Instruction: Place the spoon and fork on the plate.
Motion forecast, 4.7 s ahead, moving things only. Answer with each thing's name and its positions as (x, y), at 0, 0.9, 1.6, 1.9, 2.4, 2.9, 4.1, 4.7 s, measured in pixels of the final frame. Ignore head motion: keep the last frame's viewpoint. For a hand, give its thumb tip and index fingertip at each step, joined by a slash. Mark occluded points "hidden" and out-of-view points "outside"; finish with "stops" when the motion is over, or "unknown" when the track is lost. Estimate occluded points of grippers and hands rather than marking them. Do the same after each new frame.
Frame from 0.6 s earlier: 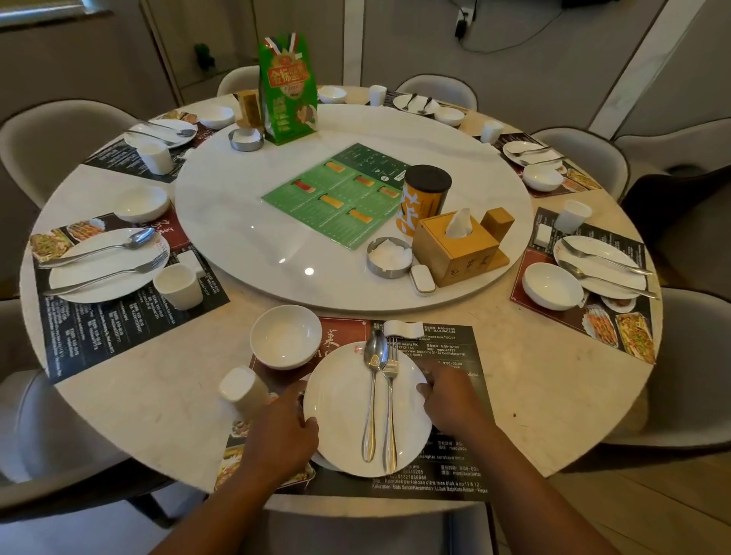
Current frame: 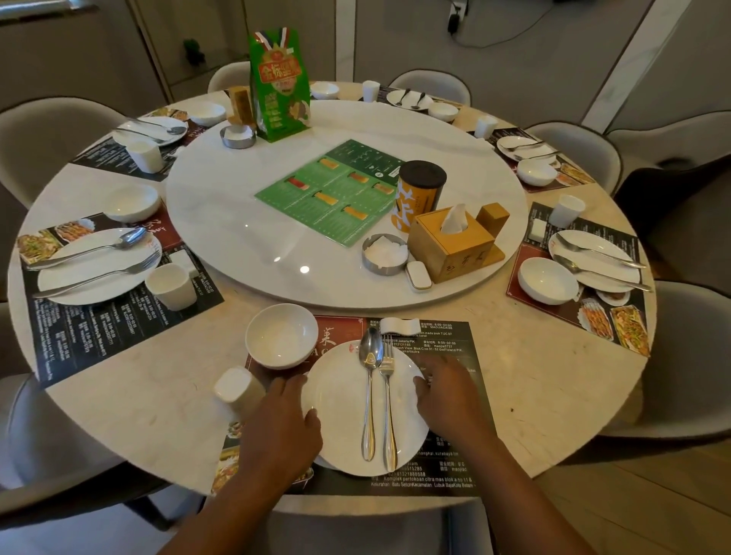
metal spoon: (370, 387) (354, 398) (332, 407) (334, 405) (338, 391) stops
small white cup: (240, 391) (240, 391) (240, 391) (240, 391) (240, 391) (240, 391) (224, 388) (392, 370)
left hand: (320, 405)/(310, 373) (363, 406)/(357, 368) (342, 417)/(342, 382) (341, 410)/(341, 378) (315, 414)/(310, 381) (313, 408)/(311, 376) (203, 411)/(201, 385) (393, 383)/(391, 358)
right hand: (414, 377)/(413, 355) (378, 412)/(381, 385) (381, 420)/(381, 392) (381, 420)/(380, 393) (421, 403)/(427, 385) (424, 408)/(428, 389) (217, 400)/(226, 357) (369, 402)/(387, 349)

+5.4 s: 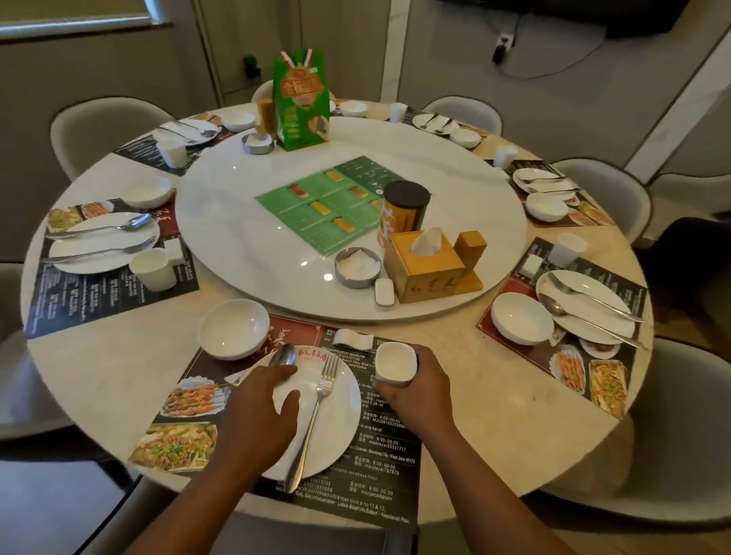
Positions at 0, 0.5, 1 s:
left hand: (298, 392)/(293, 365) (290, 393)/(282, 367) (276, 396)/(268, 369)

